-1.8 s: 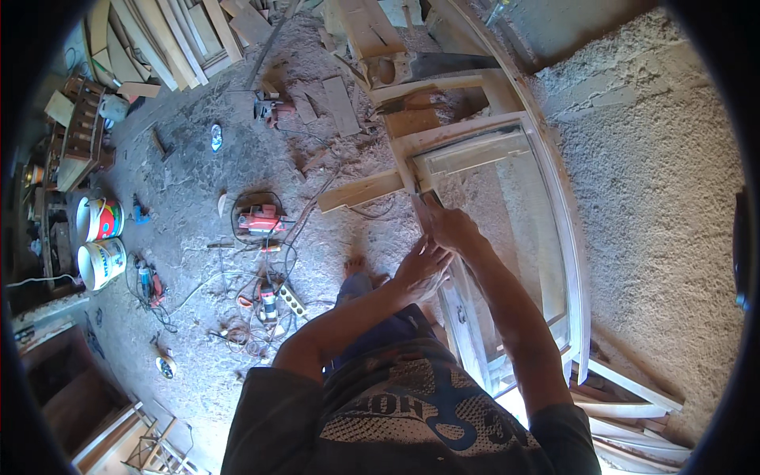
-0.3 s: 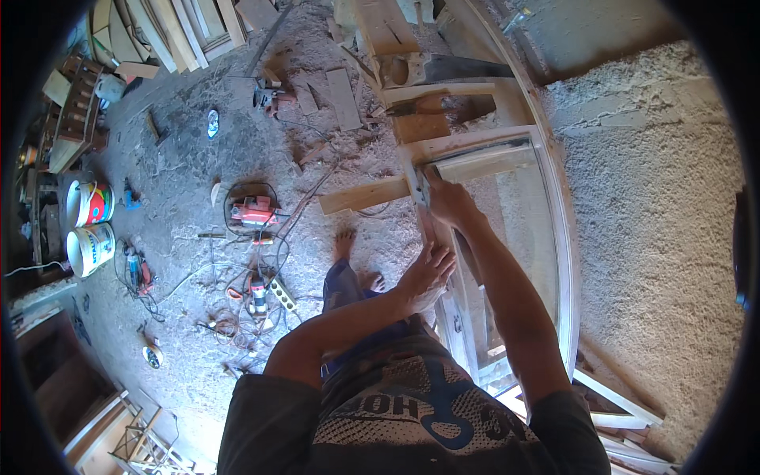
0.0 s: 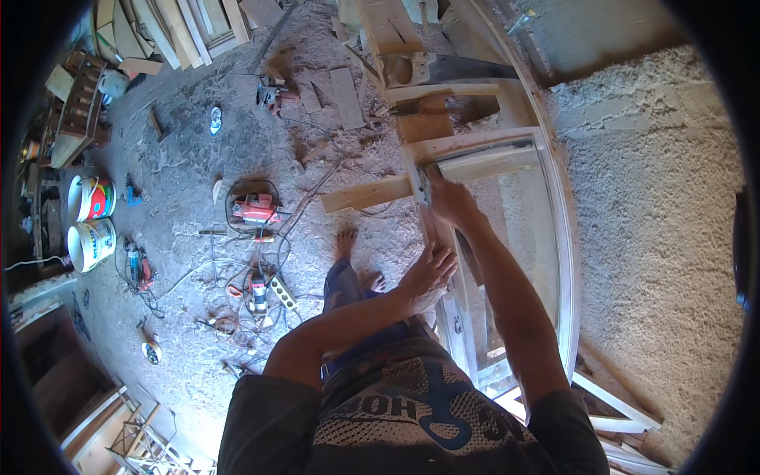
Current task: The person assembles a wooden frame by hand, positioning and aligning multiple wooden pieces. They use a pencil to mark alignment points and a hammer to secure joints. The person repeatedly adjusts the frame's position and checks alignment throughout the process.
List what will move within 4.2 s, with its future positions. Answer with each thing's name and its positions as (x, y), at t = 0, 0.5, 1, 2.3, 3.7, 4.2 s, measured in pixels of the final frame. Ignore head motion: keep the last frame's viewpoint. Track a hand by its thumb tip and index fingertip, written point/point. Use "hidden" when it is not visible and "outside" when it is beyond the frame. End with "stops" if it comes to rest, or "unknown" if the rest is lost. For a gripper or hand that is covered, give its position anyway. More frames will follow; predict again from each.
metal chisel: (430, 176) (421, 182) (427, 175) (436, 202) (451, 261) (462, 321)
left hand: (443, 285)/(453, 263) (442, 281)/(451, 261) (441, 282)/(452, 261) (441, 281)/(451, 260) (413, 149)/(409, 120) (349, 136)/(349, 118)
right hand: (431, 191)/(428, 169) (426, 192)/(423, 171) (430, 195)/(428, 173) (434, 211)/(430, 189) (454, 278)/(460, 252) (451, 337)/(476, 326)

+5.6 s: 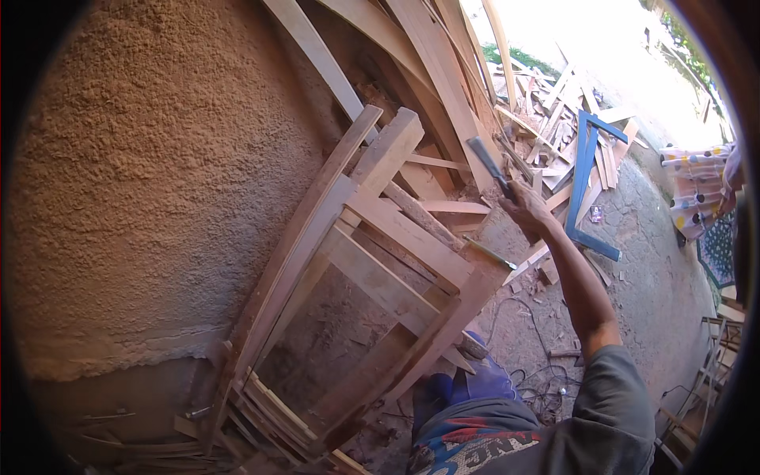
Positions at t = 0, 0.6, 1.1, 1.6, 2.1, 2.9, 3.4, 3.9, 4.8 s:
metal chisel: (490, 166) (564, 252) (502, 269) hidden hidden hidden hidden hidden hidden
left hand: (397, 391)/(391, 385) (401, 384)/(396, 377) (388, 408)/(381, 403) (406, 448)/(398, 444) (434, 438)/(426, 433) (327, 464)/(329, 463) (312, 451)/(317, 447) (312, 459)/(313, 456) (318, 435)/(313, 432)
right hand: (500, 200)/(506, 195) (546, 262)/(551, 265) (496, 283)/(502, 279) (527, 256)/(527, 247) (496, 250)/(486, 242) (523, 208)/(521, 190) (478, 377)/(476, 367) (465, 381)/(464, 371) (489, 425)/(489, 420)

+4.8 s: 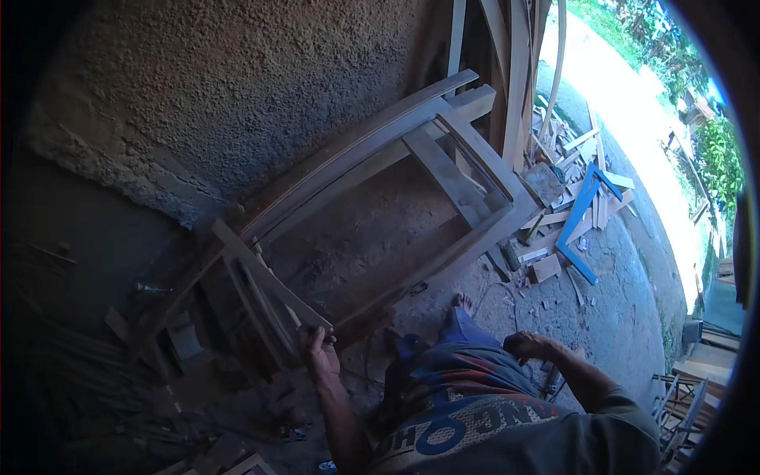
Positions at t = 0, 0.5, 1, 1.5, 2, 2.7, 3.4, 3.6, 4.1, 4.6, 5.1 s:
thin pale wooden strip: (271, 280) (415, 206) (450, 177) (457, 181) (459, 170) (452, 170) (449, 183) (448, 184) (453, 178) (456, 164) (453, 155)
red marking pen: hidden hidden (562, 301) hidden hidden hidden (531, 260) (522, 281) (515, 237) (514, 231) (521, 238)
small white pen cap: hidden hidden hidden hidden hidden hidden hidden (526, 263) (512, 226) stops
left hand: (318, 328)/(313, 323) (437, 259)/(432, 259) (482, 240)/(466, 223) (445, 183)/(436, 162) unknown
right hand: (505, 352)/(501, 352) (537, 311)/(537, 311) (570, 297)/(569, 300) (491, 247)/(497, 227) (491, 240)/(493, 223) (490, 222)/(491, 208) (533, 232)/(525, 237) (523, 263)/(516, 263) (505, 237)/(511, 227) (502, 237)/(510, 225) (512, 243)/(519, 233)

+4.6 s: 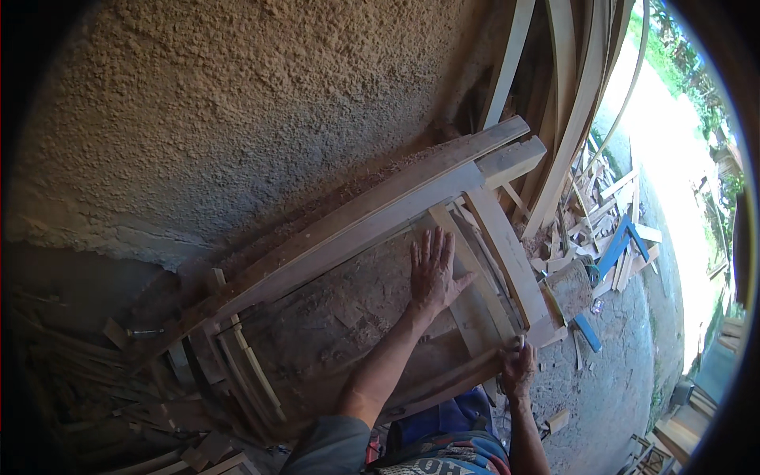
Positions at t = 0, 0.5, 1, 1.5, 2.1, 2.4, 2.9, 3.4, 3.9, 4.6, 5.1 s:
thin pale wooden strip: (474, 272) (481, 273) (490, 281) (475, 273) (467, 273) (473, 275) stops
red marking pen: (520, 349) (526, 356) (527, 355) (525, 353) (528, 370) (535, 382) outside (537, 406) (526, 373) (516, 358) (517, 357)
small white pen cap: (521, 341) (524, 341) (526, 342) (529, 342) (532, 358) (540, 371) outside hidden hidden hidden hidden
right hand: (504, 353)/(519, 340) (515, 359)/(525, 349) (515, 358)/(527, 347) (520, 353)/(528, 343) (528, 366)/(516, 363) (538, 375)/(526, 377) outside (544, 398)/(555, 375) (524, 356)/(521, 343) (514, 342)/(513, 345) (515, 344)/(514, 347)

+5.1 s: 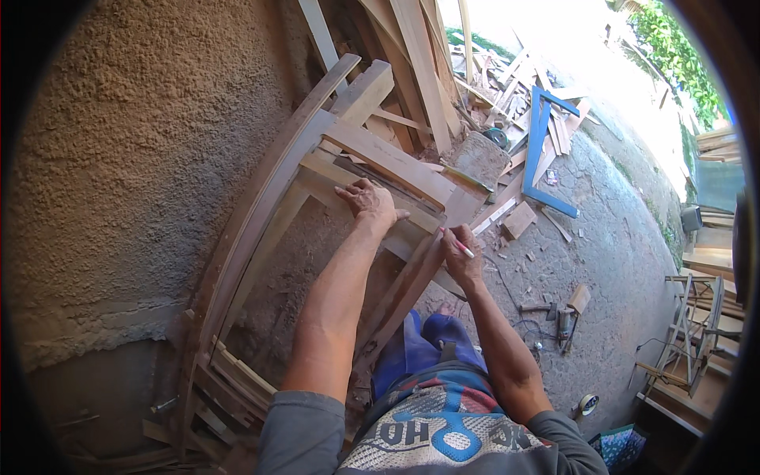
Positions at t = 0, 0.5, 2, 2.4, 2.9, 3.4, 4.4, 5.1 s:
thin pale wooden strip: (372, 191) (368, 189) (260, 375) (259, 376) (253, 370) (251, 371) (266, 372) (264, 368)
red marking pen: (457, 243) (437, 225) (343, 379) (316, 390) (221, 343) (219, 336) (212, 332) (332, 411)
left hand: (405, 214)/(370, 189) (396, 210)/(366, 187) (268, 384)/(253, 384) (271, 384)/(254, 380) (269, 383)/(253, 379) (268, 383)/(252, 380) (281, 385)/(255, 374) (283, 379)/(253, 367)
right hand: (445, 231)/(449, 236) (426, 226)/(428, 215) (332, 379)/(330, 377) (297, 381)/(290, 375) (223, 346)/(218, 342) (223, 344)/(220, 334) (216, 339)/(215, 329) (327, 417)/(321, 414)

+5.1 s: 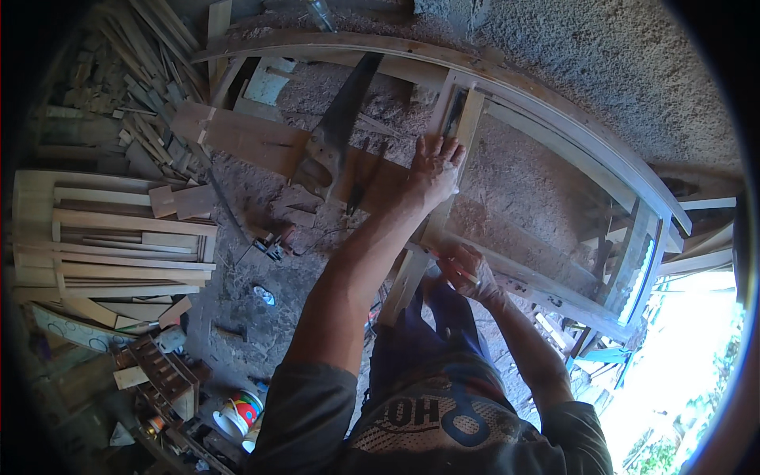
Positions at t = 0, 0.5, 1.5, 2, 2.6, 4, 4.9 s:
red marking pen: (458, 271) (454, 268) (450, 268) (523, 272) (500, 336) hidden hidden
left hand: (456, 190)/(461, 147) (456, 190)/(462, 147) (455, 191)/(461, 146) (462, 410)/(478, 421) (397, 292)/(399, 266) (415, 264)/(399, 240) (325, 249)/(321, 241)
right hand: (443, 265)/(444, 256) (439, 264)/(439, 253) (437, 261)/(436, 250) (513, 267)/(513, 255) (489, 341)/(494, 328) (505, 396)/(497, 383) (494, 371)/(489, 363)

